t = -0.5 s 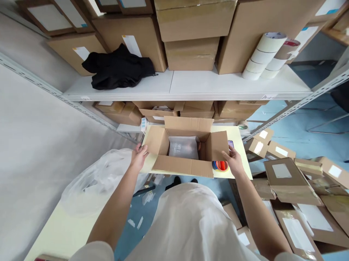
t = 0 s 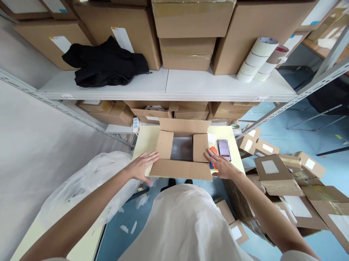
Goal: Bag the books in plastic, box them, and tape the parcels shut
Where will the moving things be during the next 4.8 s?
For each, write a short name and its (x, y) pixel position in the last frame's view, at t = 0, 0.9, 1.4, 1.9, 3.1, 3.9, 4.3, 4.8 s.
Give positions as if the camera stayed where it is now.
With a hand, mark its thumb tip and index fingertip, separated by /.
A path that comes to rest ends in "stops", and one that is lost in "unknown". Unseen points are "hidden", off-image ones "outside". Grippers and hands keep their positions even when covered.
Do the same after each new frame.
brown cardboard shipping box: (183, 150) (176, 145) (175, 142) (171, 139) (173, 151) stops
orange and blue tape dispenser: (213, 159) (213, 159) (213, 157) (212, 157) (190, 145) (194, 146) stops
left hand: (153, 179)/(161, 159) (155, 149)/(147, 136) (172, 158)/(170, 135) (169, 155)/(166, 134) (176, 138)/(178, 140) (144, 142)/(144, 144) unknown
right hand: (212, 171)/(205, 154) (194, 136)/(193, 134) (211, 149)/(211, 145) (213, 158)/(215, 154) (193, 137)/(201, 146) (196, 139)/(206, 147) stops

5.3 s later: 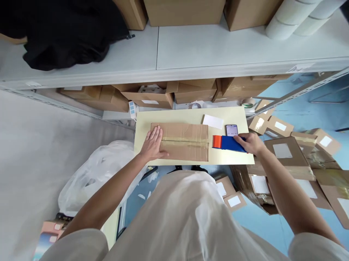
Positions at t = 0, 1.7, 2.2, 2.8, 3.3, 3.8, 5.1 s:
brown cardboard shipping box: (179, 142) (157, 142) (165, 151) (157, 138) (166, 130) (182, 125) (182, 142)
orange and blue tape dispenser: (228, 144) (214, 148) (214, 148) (214, 148) (214, 145) hidden (182, 171)
left hand: (169, 152)/(160, 129) (125, 144)/(139, 142) (145, 137)/(148, 137) (144, 140)/(137, 131) (181, 128)/(178, 113) (216, 129)/(211, 123) (175, 149)/(184, 141)
right hand: (231, 135)/(239, 144) (190, 161)/(194, 139) (194, 135)/(195, 138) (185, 150)/(192, 140) (208, 150)/(210, 151) unknown

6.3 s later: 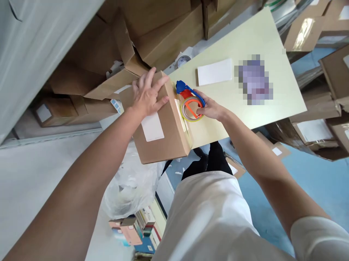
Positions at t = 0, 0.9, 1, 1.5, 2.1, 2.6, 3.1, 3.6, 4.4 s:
brown cardboard shipping box: (158, 120) (144, 113) (141, 115) (142, 115) (153, 115) (154, 114) (147, 119) (144, 118) (141, 121)
orange and blue tape dispenser: (190, 102) (188, 93) (184, 94) (197, 143) (178, 80) (208, 134) (197, 112) (200, 117) hidden
left hand: (171, 99)/(167, 78) (148, 108)/(131, 87) (158, 107)/(145, 81) (161, 103)/(151, 76) (153, 96)/(134, 69) (155, 87)/(140, 65) (148, 102)/(125, 88) (174, 100)/(163, 81) (173, 92)/(160, 79)
right hand: (195, 114)/(192, 91) (197, 102)/(188, 84) (192, 98)/(183, 83) (199, 152)/(199, 129) (183, 81)/(176, 73) (211, 145)/(206, 123) (202, 120)/(200, 103) (205, 122)/(196, 105) unknown

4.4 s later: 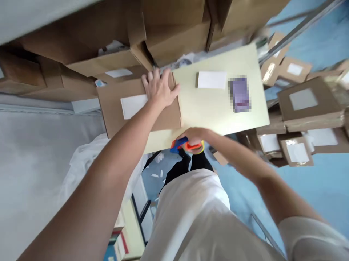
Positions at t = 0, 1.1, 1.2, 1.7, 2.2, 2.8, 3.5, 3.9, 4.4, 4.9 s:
brown cardboard shipping box: (140, 106) (152, 113) (152, 113) (152, 111) (157, 111) (161, 114) (156, 113) (155, 114) (159, 115) (159, 115)
white shipping label: (212, 80) (212, 80) (212, 80) (212, 80) (212, 80) (212, 80) (212, 80) (212, 80) (214, 79) (224, 61)
left hand: (182, 84)/(170, 70) (111, 137)/(121, 128) (111, 137)/(121, 128) (103, 121)/(113, 113) (122, 113)/(121, 108) (126, 124)/(112, 111) (182, 111)/(173, 95) (183, 110)/(172, 98) (221, 84)/(217, 77) (219, 76)/(222, 63)

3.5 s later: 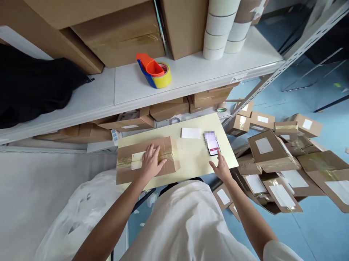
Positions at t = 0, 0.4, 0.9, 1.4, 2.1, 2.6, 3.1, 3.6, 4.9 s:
white shipping label: (191, 133) (191, 133) (191, 133) (190, 128) (173, 114) (187, 126) (172, 123) (177, 125) (110, 211)
white shipping label: hidden hidden hidden hidden (188, 128) (194, 129) (188, 131) hidden (189, 135)
left hand: (164, 158)/(159, 147) (164, 158)/(158, 149) (187, 142)/(186, 137) (189, 135)/(190, 128) (177, 121)/(177, 121) (185, 128)/(188, 126) (175, 118)/(177, 121) (170, 118)/(172, 119) (115, 212)/(124, 208)
right hand: (210, 161)/(217, 149) (196, 146)/(194, 139) (195, 143)/(190, 141) (194, 134)/(189, 133) (186, 124)/(185, 121) (185, 128)/(185, 131) (189, 130)/(184, 121) (179, 128)/(180, 116) (116, 220)/(118, 210)

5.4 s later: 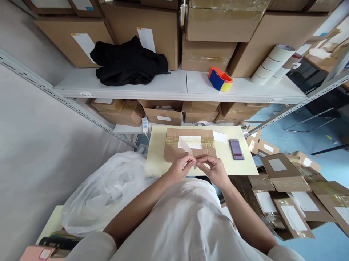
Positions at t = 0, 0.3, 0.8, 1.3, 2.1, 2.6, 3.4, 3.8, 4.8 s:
white shipping label: (187, 149) (191, 150) (207, 136) (216, 145) (198, 146) (191, 144) (190, 142) stops
white label backing paper: hidden (185, 141) (175, 130) (169, 106) hidden hidden hidden hidden hidden
left hand: (196, 161)/(195, 167) (188, 157)/(186, 161) (161, 129)/(161, 131) (165, 108)/(166, 106) (184, 148)/(181, 151) (180, 144)/(177, 140) (177, 141)/(175, 136) (187, 150)/(188, 139) (169, 141)/(167, 139)
right hand: (197, 164)/(195, 163) (202, 156)/(201, 158) (224, 142)/(224, 145) (223, 147)/(222, 149) (215, 148)/(219, 143) (202, 144)/(203, 149) (205, 143)/(208, 140) (193, 146)/(197, 136) (212, 142)/(213, 141)

